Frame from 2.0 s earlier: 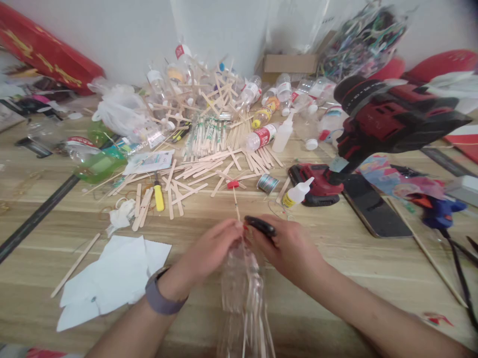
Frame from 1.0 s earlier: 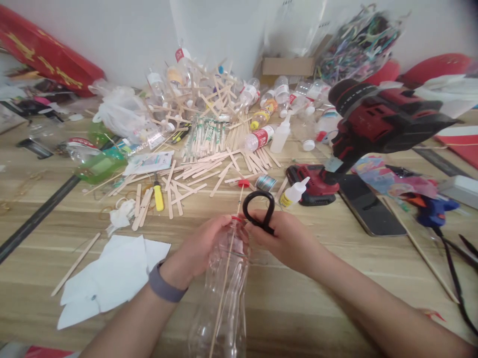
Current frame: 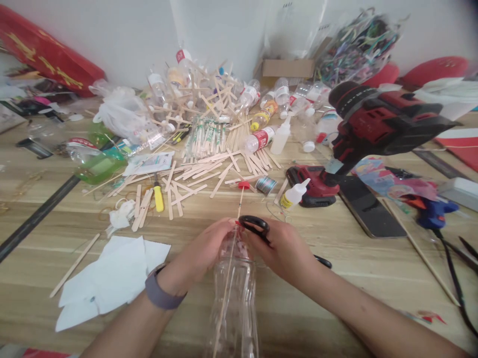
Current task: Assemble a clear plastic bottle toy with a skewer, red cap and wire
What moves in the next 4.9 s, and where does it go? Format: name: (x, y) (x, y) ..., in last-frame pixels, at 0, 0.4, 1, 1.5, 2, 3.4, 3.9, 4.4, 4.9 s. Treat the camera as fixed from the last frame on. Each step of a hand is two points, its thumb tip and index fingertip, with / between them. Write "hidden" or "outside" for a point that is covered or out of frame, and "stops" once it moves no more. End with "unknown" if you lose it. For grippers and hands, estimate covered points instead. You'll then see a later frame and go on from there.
clear plastic bottle: (235, 298) (218, 304) (203, 315) (199, 328) (199, 320) (208, 308) (212, 307) (210, 306) (216, 303)
wooden skewer with red cap: (232, 253) (231, 253) (235, 263) (234, 274) (234, 271) (229, 263) (230, 263) stops
black scissors: (261, 232) (285, 237) (312, 246) stops
red plastic ring: (239, 225) (239, 224) (251, 243) (252, 251) hidden (243, 241) stops
thin silver wire with string: hidden (243, 263) hidden hidden (238, 300) (241, 292) stops
left hand: (240, 224)/(246, 234) (238, 220)/(247, 232) (248, 239)/(255, 256) (251, 252)/(258, 263) (248, 250)/(247, 254) (240, 237)/(248, 244) (240, 235)/(250, 236) (239, 235)/(253, 235) (240, 237)/(251, 231)
right hand: (244, 231)/(243, 241) (261, 235)/(263, 243) (257, 243)/(235, 230) (255, 264)/(235, 260) (247, 262)/(233, 258) (246, 250)/(224, 234) (251, 252)/(231, 249) (247, 251)/(227, 243) (250, 251)/(230, 246)

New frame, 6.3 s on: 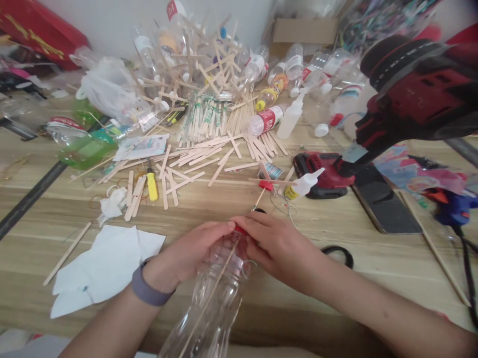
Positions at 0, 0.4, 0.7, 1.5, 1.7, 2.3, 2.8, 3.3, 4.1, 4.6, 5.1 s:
clear plastic bottle: (211, 303) (201, 308) (202, 302) (204, 303) (206, 303) (211, 303) (207, 306) (214, 302) (213, 303) (204, 305) (201, 304)
thin silver wire with string: (232, 274) (219, 282) (218, 274) (221, 277) (223, 277) (227, 279) (224, 275) (229, 274) (222, 272) (203, 271) (203, 271)
left hand: (237, 226)/(243, 242) (237, 222)/(248, 254) (234, 217)/(245, 249) (237, 221)/(248, 250) (237, 222)/(248, 249) (239, 227)/(250, 248) (240, 226)/(250, 248) (242, 227)/(249, 245) (241, 232)/(249, 246) (241, 226)/(245, 253) unknown
right hand: (241, 238)/(232, 236) (251, 226)/(226, 222) (249, 231)/(231, 224) (246, 232)/(236, 239) (246, 234)/(239, 241) (250, 236)/(246, 243) (248, 234)/(238, 238) (249, 235)/(247, 246) (249, 237)/(242, 247) (255, 230)/(242, 241) (248, 236)/(238, 239)

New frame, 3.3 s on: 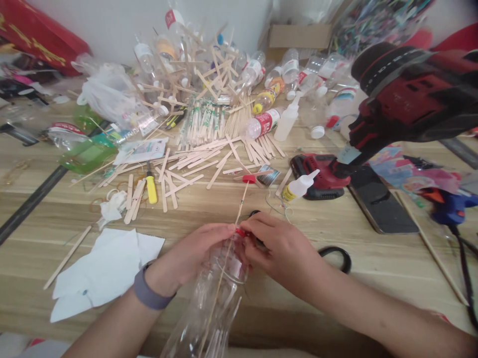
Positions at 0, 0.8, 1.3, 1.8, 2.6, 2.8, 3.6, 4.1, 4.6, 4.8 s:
clear plastic bottle: (212, 303) (211, 305) (202, 306) (200, 306) (212, 305) (213, 308) (210, 306) (215, 306) stops
thin silver wire with string: (227, 275) (220, 274) (201, 273) (201, 273) (202, 273) (203, 277) stops
right hand: (247, 237)/(245, 247) (247, 238)/(240, 248) (252, 232)/(240, 242) (246, 238)/(236, 241) (249, 241)/(249, 250) (249, 239)/(246, 249) (245, 239)/(243, 258) (246, 241)/(247, 253) stops

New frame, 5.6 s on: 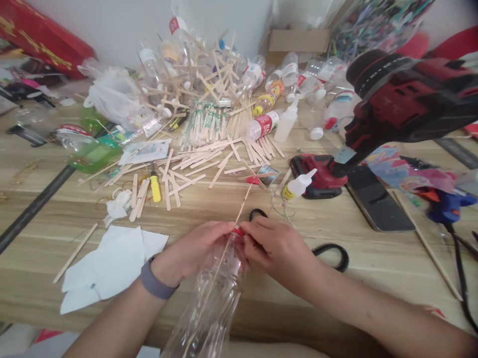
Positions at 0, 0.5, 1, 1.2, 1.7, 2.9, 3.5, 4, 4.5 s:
clear plastic bottle: (211, 303) (212, 292) (213, 297) (214, 296) (216, 290) (187, 304) (193, 299) stops
left hand: (239, 227)/(244, 245) (241, 222)/(244, 247) (238, 225)/(243, 241) (240, 222)/(244, 244) (237, 219)/(249, 248) (233, 233)/(238, 238) (237, 234)/(240, 252) (240, 236)/(239, 247) (241, 233)/(238, 245)
right hand: (246, 233)/(247, 248) (246, 231)/(245, 244) (248, 233)/(244, 246) (248, 232)/(246, 248) (250, 226)/(245, 235) (246, 229)/(235, 226) (251, 235)/(250, 247) (244, 229)/(243, 236) (245, 228)/(250, 243)

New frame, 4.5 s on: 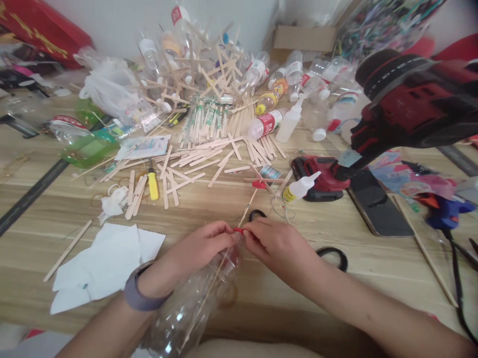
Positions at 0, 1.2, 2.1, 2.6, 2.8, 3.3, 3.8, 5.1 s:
clear plastic bottle: (188, 301) outside outside outside outside (171, 319) (161, 318) (161, 318)
wooden skewer with red cap: (226, 254) (213, 269) (221, 263) (247, 210) (320, 198) (239, 291) (226, 280) (243, 274)
red plastic ring: (238, 230) (233, 226) (247, 224) (273, 162) (370, 76) (237, 205) (232, 214) (195, 218)
left hand: (241, 235)/(238, 247) (235, 232)/(239, 251) (240, 236)/(242, 242) (198, 292)/(199, 291) (174, 269)/(176, 276) (226, 211)/(231, 202) (235, 215)/(237, 212) unknown
right hand: (245, 230)/(249, 245) (240, 218)/(251, 235) (247, 211)/(255, 226) (282, 129)/(282, 153) (386, 33)/(359, 84) (238, 189)/(236, 201) (237, 211)/(234, 220) (249, 184)/(256, 171)

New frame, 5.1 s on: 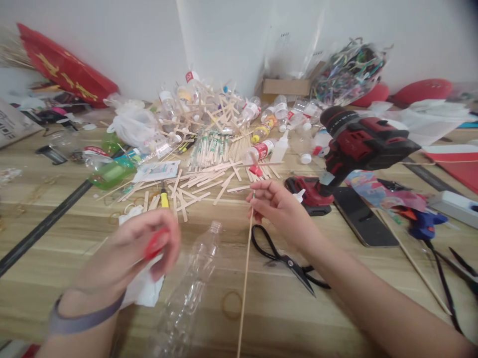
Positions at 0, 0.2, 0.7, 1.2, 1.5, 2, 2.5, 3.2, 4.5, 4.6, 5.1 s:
clear plastic bottle: (187, 293) (187, 293) (187, 293) (187, 293) (187, 293) (187, 293) (187, 293) (187, 293) (202, 303) (202, 306) (198, 314)
wooden skewer with red cap: (247, 259) (257, 264) (268, 260) (261, 271) (257, 271) (241, 260) (236, 263) (238, 266) stops
red plastic ring: (211, 225) (205, 225) (75, 197) (173, 214) (228, 225) (218, 211) (225, 211) (214, 197) stops
thin silver wire with string: hidden hidden hidden hidden hidden (287, 216) (437, 252) (284, 217) (257, 234) (265, 230) (283, 227)
right hand: (249, 199)/(254, 189) (246, 214)/(255, 200) (255, 208)/(257, 199) (244, 214)/(243, 213) (237, 217)/(231, 209) (287, 219)/(272, 210) (402, 210)/(397, 211) (286, 222)/(275, 221) (257, 233)/(258, 242) (260, 226)/(259, 237) (280, 215)/(280, 225)

